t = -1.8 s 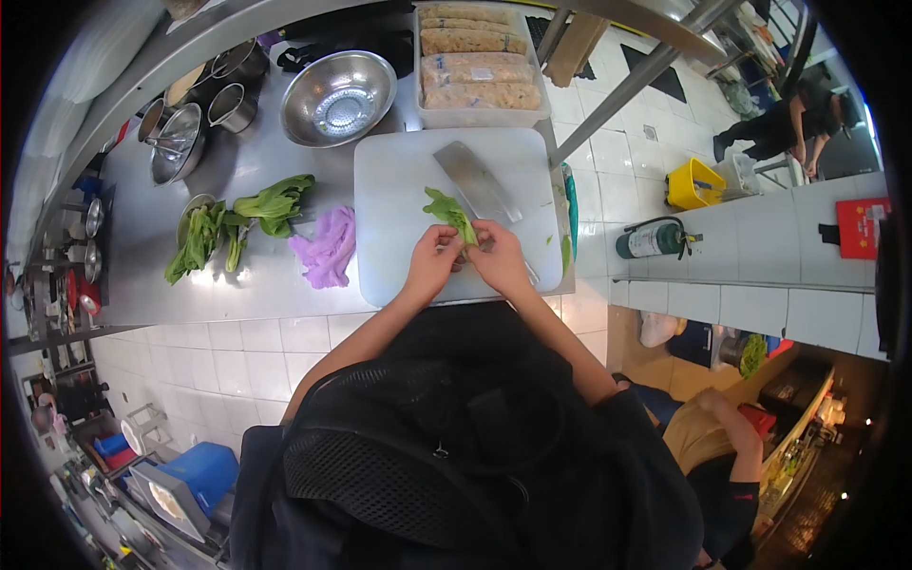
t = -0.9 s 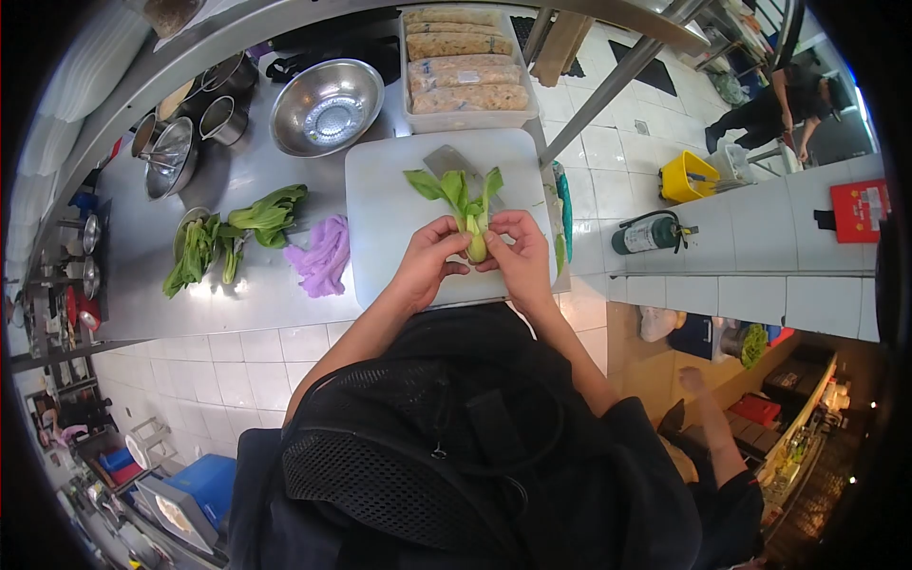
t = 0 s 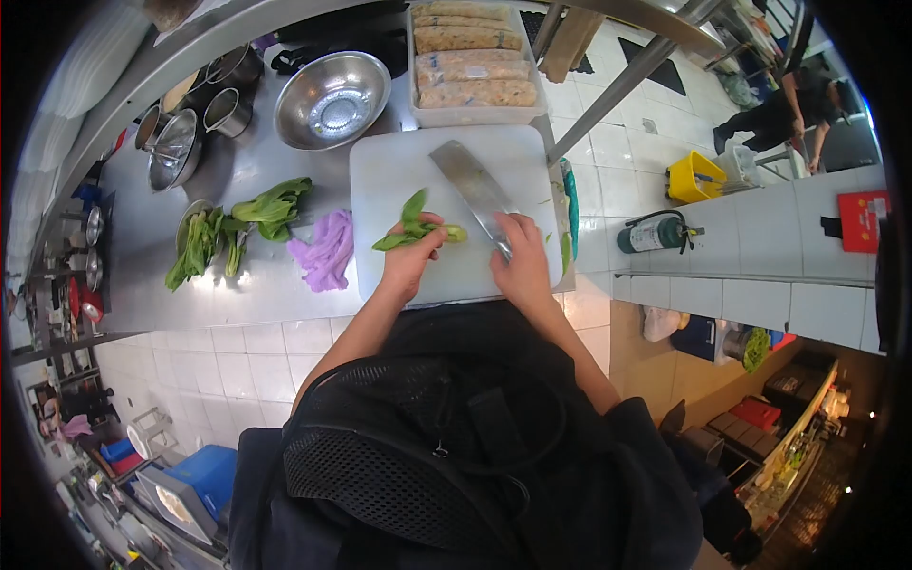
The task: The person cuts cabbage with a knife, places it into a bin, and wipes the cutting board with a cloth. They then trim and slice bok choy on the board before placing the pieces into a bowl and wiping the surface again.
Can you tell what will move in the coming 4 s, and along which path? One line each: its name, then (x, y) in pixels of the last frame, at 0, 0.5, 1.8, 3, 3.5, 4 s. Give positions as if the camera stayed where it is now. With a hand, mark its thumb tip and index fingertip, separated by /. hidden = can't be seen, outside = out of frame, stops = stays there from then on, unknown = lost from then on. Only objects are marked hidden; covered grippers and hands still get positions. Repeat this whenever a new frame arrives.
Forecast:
steel cleaver knife: (476, 191) (451, 211) (485, 199) (499, 209) (502, 206) (534, 228)
small bok choy: (418, 228) (425, 241) (390, 247) (396, 252) (406, 249) (480, 227)
left hand: (445, 230)/(438, 218) (426, 243)/(423, 233) (356, 241)/(361, 226) (367, 216)/(375, 208) (387, 269)/(399, 219) (469, 247)/(464, 193)
right hand: (499, 245)/(500, 208) (491, 268)/(493, 249) (519, 257)/(530, 238) (523, 261)/(534, 247) (522, 261)/(536, 241) (540, 284)/(543, 277)

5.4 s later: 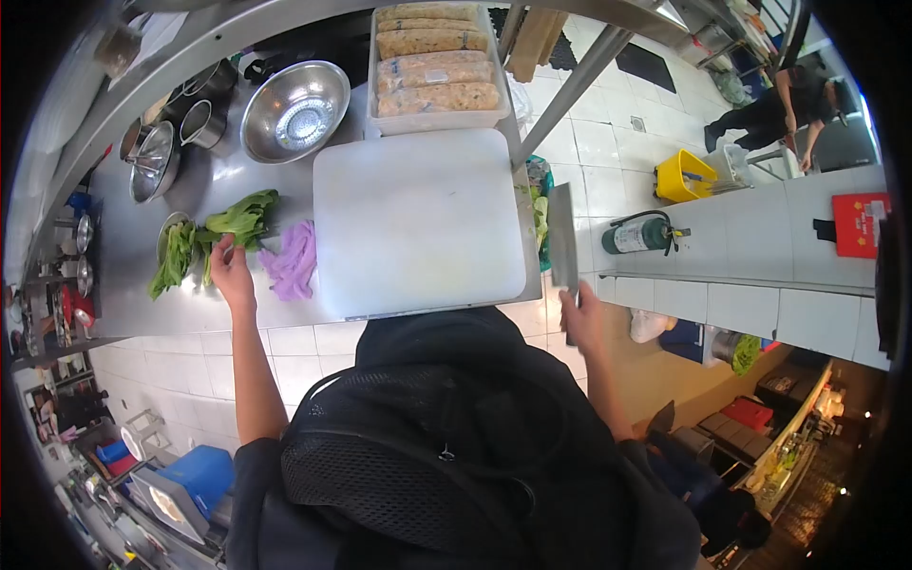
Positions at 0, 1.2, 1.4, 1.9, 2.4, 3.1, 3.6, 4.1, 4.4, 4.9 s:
steel cleaver knife: (563, 242) (481, 234) (479, 237) (486, 233) (494, 195) (474, 151) (501, 219) (476, 218) (407, 244) (397, 244)
large bok choy: (244, 219) (401, 204) (420, 209) (430, 185) (454, 205) (451, 187) (396, 205) (387, 229) stops
left hand: (238, 244)/(230, 232) (399, 231)/(373, 202) (407, 258)/(403, 232) (423, 223)/(398, 183) (424, 235)/(440, 210) (438, 238)/(439, 220) (407, 256)/(404, 233) (394, 262)/(397, 237) (390, 267)/(389, 247) (388, 267)/(384, 246)
right hand: (563, 286)/(562, 285) (494, 292)/(503, 271) (487, 292)/(499, 272) (493, 287)/(499, 271) (501, 263)/(510, 243) (477, 225)/(497, 206) (503, 266)/(519, 250) (483, 290)/(489, 277) (443, 298)/(448, 277) (435, 293)/(444, 280)

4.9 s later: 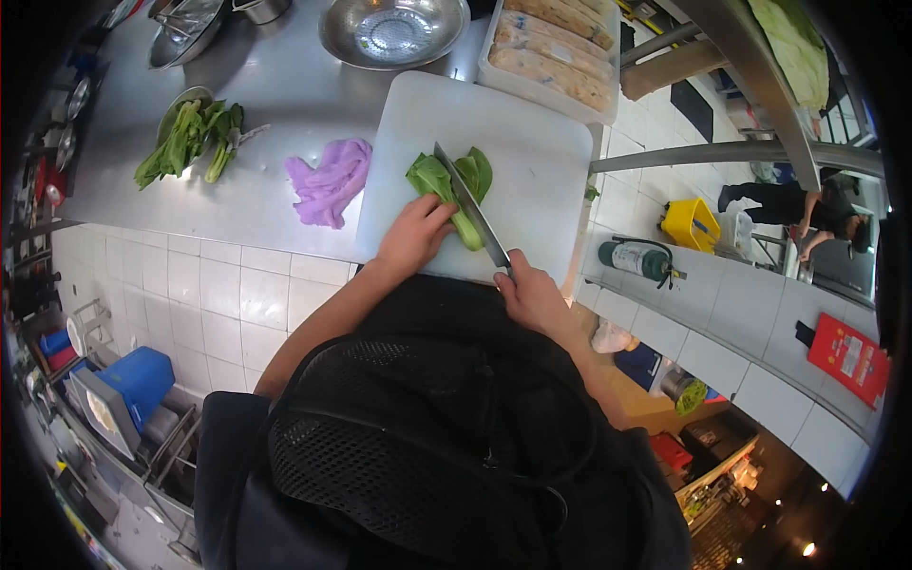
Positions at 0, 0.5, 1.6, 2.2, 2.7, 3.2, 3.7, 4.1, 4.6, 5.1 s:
steel cleaver knife: (473, 207) (468, 193) (445, 218) (436, 200) (488, 200) (482, 202) (480, 181) (553, 209) (545, 245) (540, 245)
large bok choy: (453, 190) (457, 189) (439, 198) (443, 194) (434, 183) (440, 182) (451, 179) (453, 182) stops
left hand: (449, 225)/(454, 203) (448, 225)/(455, 203) (417, 239)/(431, 224) (418, 238)/(431, 227) (468, 224)/(481, 210) (473, 225)/(481, 213) (472, 220)/(480, 210) (472, 217)/(483, 205) (491, 213)/(506, 208) (498, 218)/(512, 213)
right hand: (500, 272)/(510, 260) (484, 248)/(495, 241) (475, 279)/(488, 273) (469, 258)/(479, 254) (505, 267)/(519, 268) (501, 260)/(514, 257) (499, 242)/(506, 240) (535, 275)/(542, 280) (549, 301)/(551, 309) (545, 309)/(551, 309)

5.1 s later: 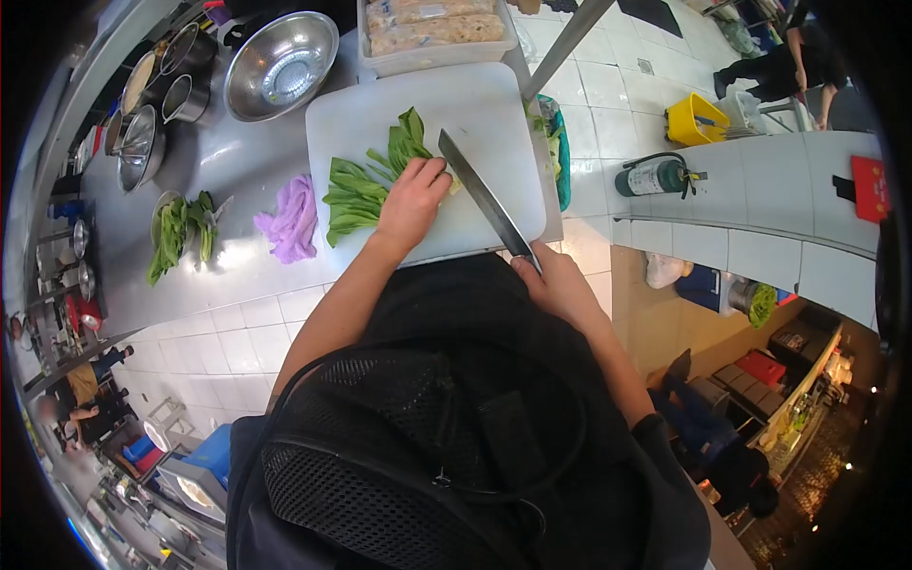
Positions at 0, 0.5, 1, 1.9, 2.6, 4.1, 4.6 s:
steel cleaver knife: (486, 195) (485, 206) (482, 204) (516, 164) (512, 164) (390, 169) (550, 149)
large bok choy: (382, 177) (378, 182) (381, 180) (388, 192) (358, 200) hidden hidden
small bok choy: (205, 229) (205, 229) (205, 229) (205, 229) (205, 229) (210, 257) (365, 153)
left hand: (435, 188)/(445, 176) (431, 195)/(441, 186) (426, 195)/(431, 188) (408, 188)/(438, 171) (386, 226)/(412, 202) (218, 271)/(216, 270) (374, 195)/(364, 177)
right hand: (516, 258)/(529, 256) (511, 269)/(526, 267) (502, 259)/(508, 252) (524, 226)/(535, 226) (522, 223)/(533, 213) (406, 228)/(412, 228) (554, 211)/(560, 216)

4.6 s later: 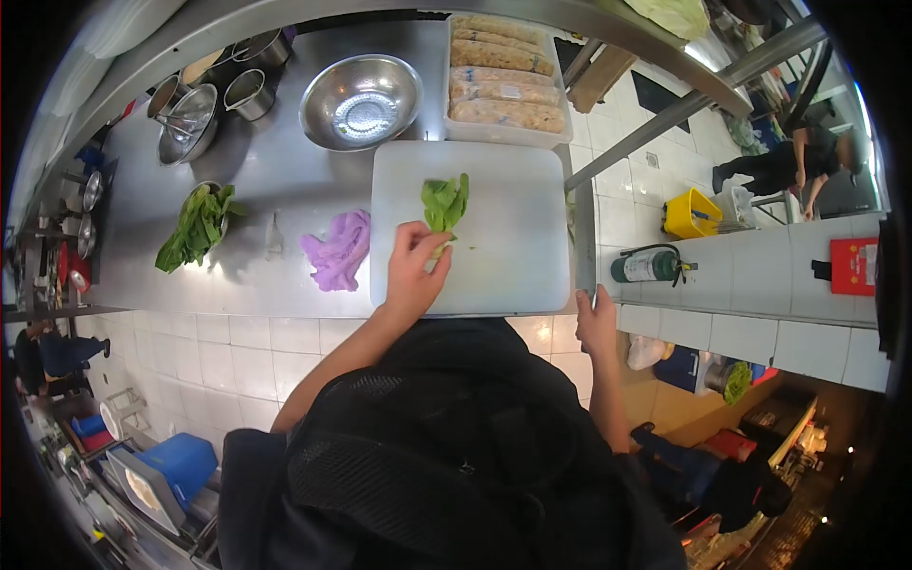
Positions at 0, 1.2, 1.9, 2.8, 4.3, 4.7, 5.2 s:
steel cleaver knife: (584, 235) (536, 246) (535, 239) (489, 204) (497, 246) (504, 225) (480, 226)
small bok choy: (445, 208) (452, 226) (451, 236) (456, 256) (440, 219) (465, 218) (460, 218)
left hand: (444, 247)/(442, 229) (445, 257)/(461, 244) (422, 254)/(431, 245) (432, 290)/(450, 272) (442, 240)/(431, 228) (460, 243)/(448, 225) (458, 246)/(469, 234)
right hand: (580, 288)/(583, 292) (534, 301)/(544, 299) (530, 297)/(542, 292) (492, 272)/(502, 273) (508, 302)/(519, 299) (518, 288)/(527, 285) (501, 279)/(514, 275)

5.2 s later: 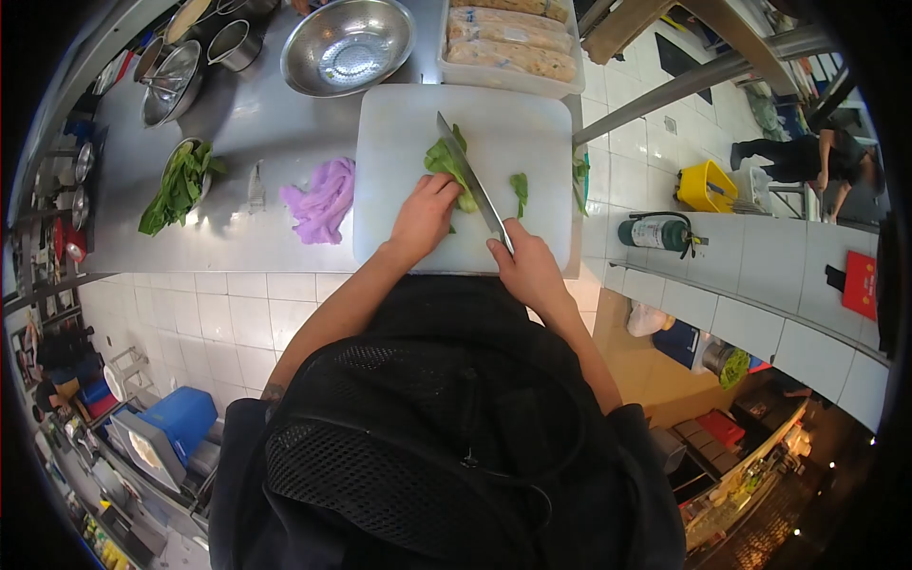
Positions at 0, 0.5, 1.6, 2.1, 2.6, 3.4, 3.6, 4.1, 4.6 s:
steel cleaver knife: (472, 178) (463, 175) (565, 207) (525, 209) (415, 197) (586, 204) (594, 202) (588, 210) (596, 210)
purple cloth: (319, 201) (319, 201) (319, 201) (319, 201) (319, 201) (319, 201) (319, 201) (319, 201) (368, 181)
small bok choy: (452, 168) (449, 169) (455, 160) (474, 156) (184, 158) hidden hidden hidden hidden
left hand: (448, 199)/(461, 185) (447, 197)/(462, 183) (424, 153)/(426, 137) (450, 166)/(478, 144) (192, 142)/(172, 143) (203, 125)/(179, 111) (234, 137)/(217, 117) (327, 199)/(325, 169) (367, 176)/(362, 161)
right hand: (492, 238)/(507, 235) (483, 237)/(497, 230) (544, 264)/(549, 271) (513, 276)/(522, 270) (436, 260)/(444, 249) (584, 261)/(590, 265) (590, 256)/(596, 261) (587, 266)/(587, 265) (589, 266)/(590, 263)

